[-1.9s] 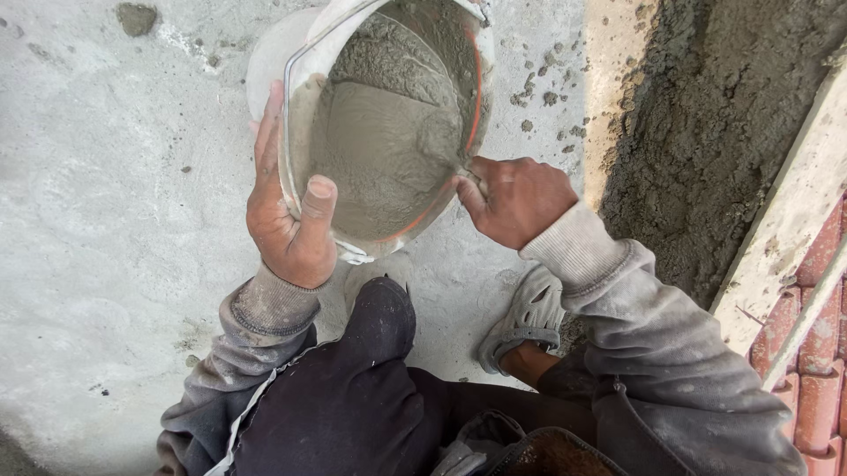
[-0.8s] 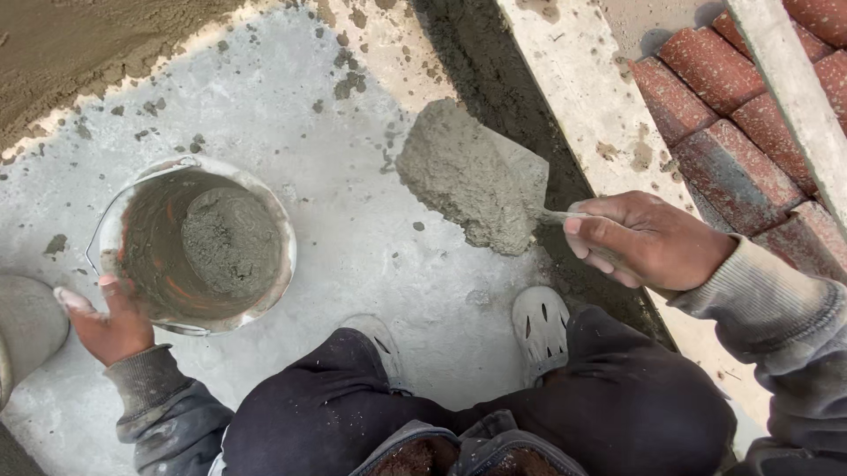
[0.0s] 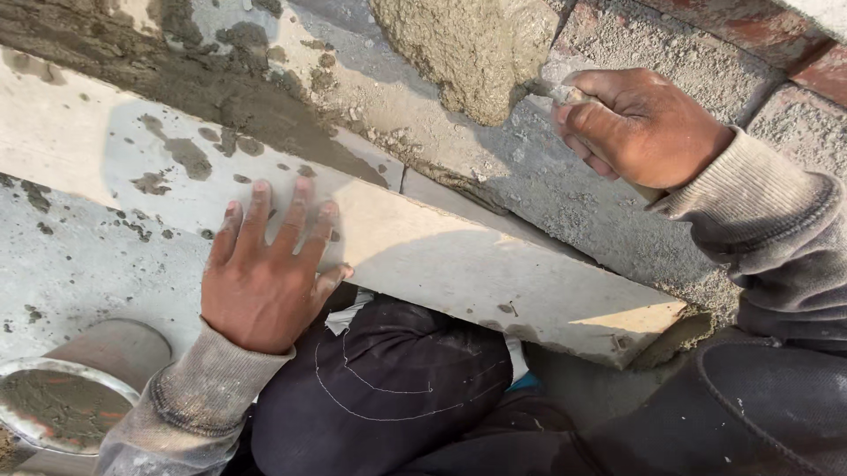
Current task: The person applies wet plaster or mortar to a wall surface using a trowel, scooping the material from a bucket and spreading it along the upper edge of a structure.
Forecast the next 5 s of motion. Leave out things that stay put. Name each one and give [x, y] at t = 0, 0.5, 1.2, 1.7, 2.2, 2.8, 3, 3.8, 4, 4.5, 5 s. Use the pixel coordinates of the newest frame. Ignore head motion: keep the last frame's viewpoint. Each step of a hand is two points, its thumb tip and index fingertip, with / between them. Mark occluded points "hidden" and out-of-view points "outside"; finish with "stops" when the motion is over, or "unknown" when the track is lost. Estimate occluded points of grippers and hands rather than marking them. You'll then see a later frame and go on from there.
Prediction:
wooden-handled steel trowel: [492, 56] [467, 128] [352, 104] [390, 121] [295, 9] [277, 41] [277, 54] outside [252, 63] [223, 44] [326, 114]
left hand: [346, 271]/[328, 209] [344, 273]/[326, 228] [345, 263]/[327, 213] stops
right hand: [562, 112]/[577, 152] [556, 251]/[565, 225] [416, 138]/[422, 119] [489, 156]/[485, 190] [388, 115]/[395, 97] [320, 80]/[333, 65] [332, 96]/[345, 85] [432, 67]/[446, 77] [352, 171]/[355, 123] [302, 92]/[320, 97] [411, 160]/[425, 156]

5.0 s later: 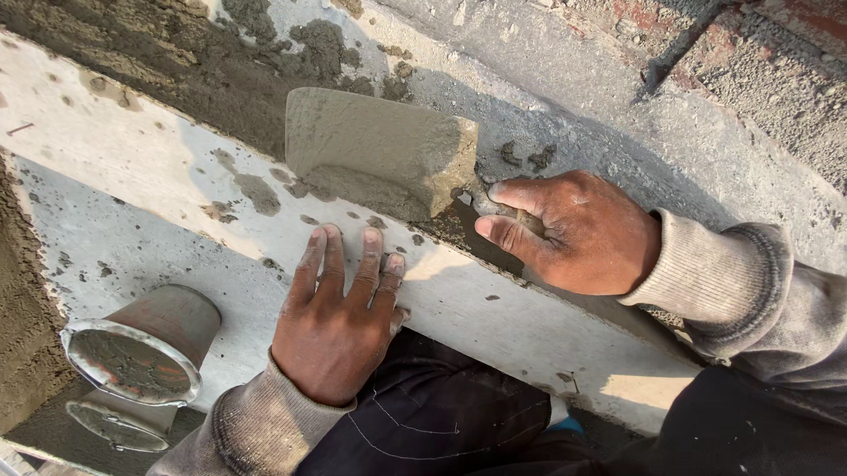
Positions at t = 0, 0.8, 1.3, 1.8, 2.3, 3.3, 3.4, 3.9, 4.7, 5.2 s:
cement-coated orange mortar bucket: [140, 346] [140, 346] [140, 346] [140, 346] [136, 355] [137, 350] [138, 351] [125, 360] [127, 349] [123, 350]
wooden-handled steel trowel: [404, 159] [583, 89] [479, 190] [159, 307] [91, 321] [172, 318] [191, 351] [143, 372] [193, 330] [161, 331]
left hand: [402, 316]/[392, 263] [392, 317]/[383, 261] [371, 363]/[316, 277] unknown
right hand: [491, 226]/[504, 213] [625, 242]/[587, 195] [538, 388]/[530, 343] [244, 418]/[257, 384] [115, 342]/[106, 318] [178, 334]/[193, 326] [184, 349]/[201, 355] [127, 363]/[134, 384] [193, 341]/[212, 338] [161, 347]/[170, 327]

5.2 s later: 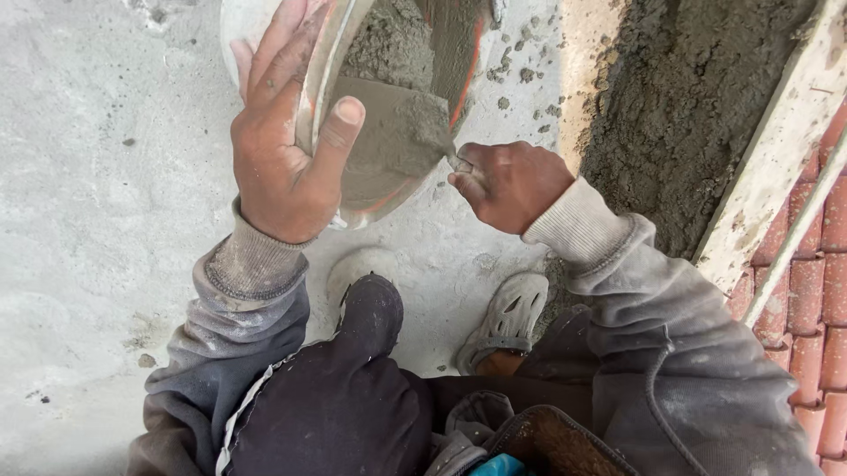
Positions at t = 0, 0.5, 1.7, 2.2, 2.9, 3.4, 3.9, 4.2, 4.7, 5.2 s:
cement-coated orange mortar bucket: [371, 93] [363, 79] [377, 91] [366, 88] [295, 40] stops
wooden-handled steel trowel: [404, 130] [396, 114] [519, 89] [421, 110] [612, 110] outside [770, 375] [729, 384] [787, 384] [729, 411]
left hand: [355, 112]/[335, 32] [352, 108]/[320, 25] [379, 119]/[349, 37] [340, 118]/[286, 24] [49, 91]/[28, 85] [601, 426]/[530, 374] outside/[615, 453] [695, 448]/[661, 410] [561, 330]/[516, 312] [135, 41]/[3, 70]
right hand: [463, 175]/[482, 166] [457, 190]/[471, 176] [561, 147]/[581, 146] [479, 166]/[475, 170] [654, 182]/[619, 156] outside/[839, 399] unknown

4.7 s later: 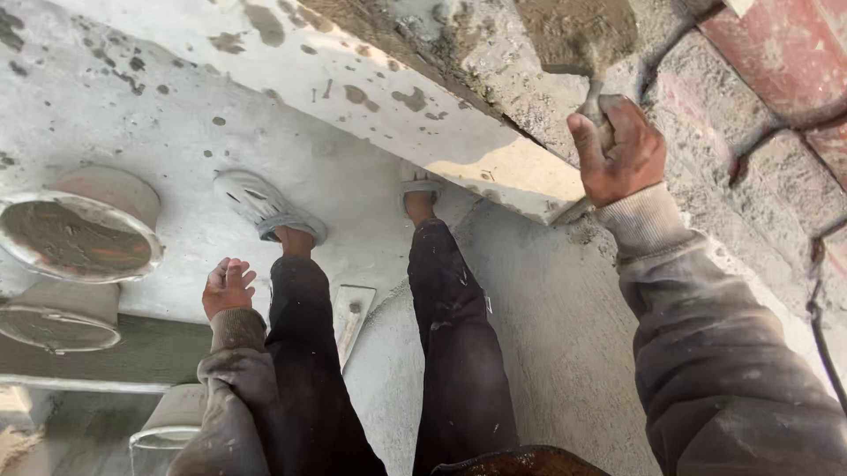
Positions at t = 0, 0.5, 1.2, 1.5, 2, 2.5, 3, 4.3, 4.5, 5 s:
cement-coated orange mortar bucket: [82, 229] [82, 229] [99, 276] [176, 293] [269, 251] [243, 240] [273, 222] [263, 246] [253, 247] [266, 261]
wooden-handled steel trowel: [582, 40] [418, 196] [96, 237] [242, 253] [442, 199] [728, 74] [490, 79] outside outside outside
left hand: [234, 257]/[229, 255] [84, 277]/[99, 297] [97, 360]/[92, 347] [168, 400]/[146, 381] [265, 365]/[231, 335] [233, 334]/[202, 301] [258, 311]/[239, 295] [246, 318]/[216, 296] [229, 317]/[215, 307] [249, 338]/[219, 320]
right hand: [575, 120]/[596, 128] [409, 251]/[434, 255] [157, 300]/[176, 285] [275, 310]/[297, 284] [537, 266]/[536, 260] [687, 62]/[689, 80] [537, 176]/[546, 162] [442, 56]/[462, 53] [467, 14]/[486, 33] [401, 20]/[414, 14]

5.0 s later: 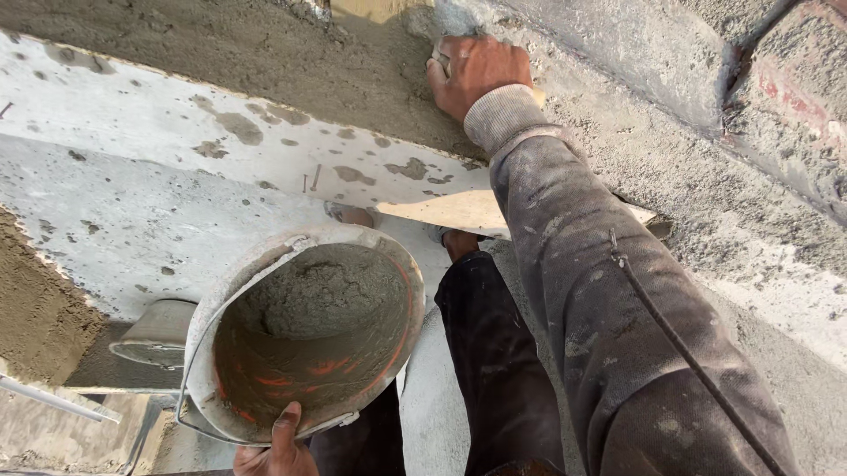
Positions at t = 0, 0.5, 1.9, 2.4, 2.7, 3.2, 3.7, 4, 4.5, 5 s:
cement-coated orange mortar bucket: [304, 333] [311, 331] [373, 310] [397, 302] [385, 323] [389, 339] [446, 302] [463, 286] [446, 284] [421, 298]
wooden-handled steel trowel: [386, 13] [425, 79] [475, 240] [477, 292] [746, 157] [702, 165] [493, 291] [500, 266] [525, 265] [668, 180]
left hand: [293, 408]/[267, 386] [301, 407]/[281, 390] [370, 414]/[351, 391] [390, 407]/[374, 391] [386, 413]/[368, 392] [397, 427]/[380, 409] [449, 402]/[435, 384] [467, 390]/[437, 361] [448, 392]/[435, 374] [442, 396]/[423, 379]
right hand: [435, 63]/[452, 48] [494, 109]/[505, 91] [528, 319]/[552, 298] [564, 331]/[569, 317] [802, 239]/[831, 256] [706, 267]/[727, 252] [587, 324]/[589, 301] [559, 291]/[569, 268] [624, 288]/[614, 267] [708, 235]/[735, 223]

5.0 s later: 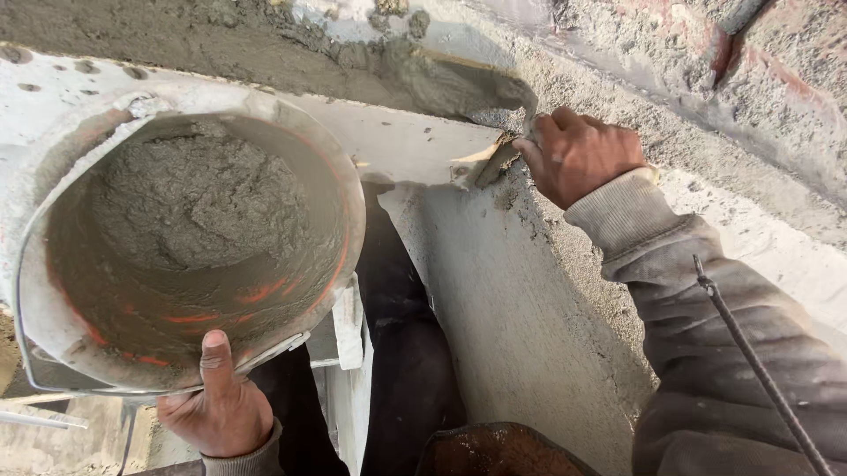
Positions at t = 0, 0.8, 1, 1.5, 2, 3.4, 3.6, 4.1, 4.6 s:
wooden-handled steel trowel: [476, 86] [455, 94] [454, 82] [471, 81] [481, 98] outside outside [408, 56] [672, 9]
left hand: [221, 338]/[201, 324] [209, 333]/[191, 325] [211, 336]/[197, 327] [205, 328]/[197, 317] [211, 328]/[200, 316] [199, 334]/[173, 318] [197, 337]/[180, 325] [197, 334]/[171, 320] [198, 333]/[182, 317]
right hand: [521, 140]/[552, 126] [497, 147]/[520, 130] [492, 140]/[519, 123] [505, 152]/[531, 136] [514, 148]/[541, 133] [457, 54]/[483, 34] [461, 31]/[483, 9] [475, 89]/[489, 72] [637, 60]/[666, 87]

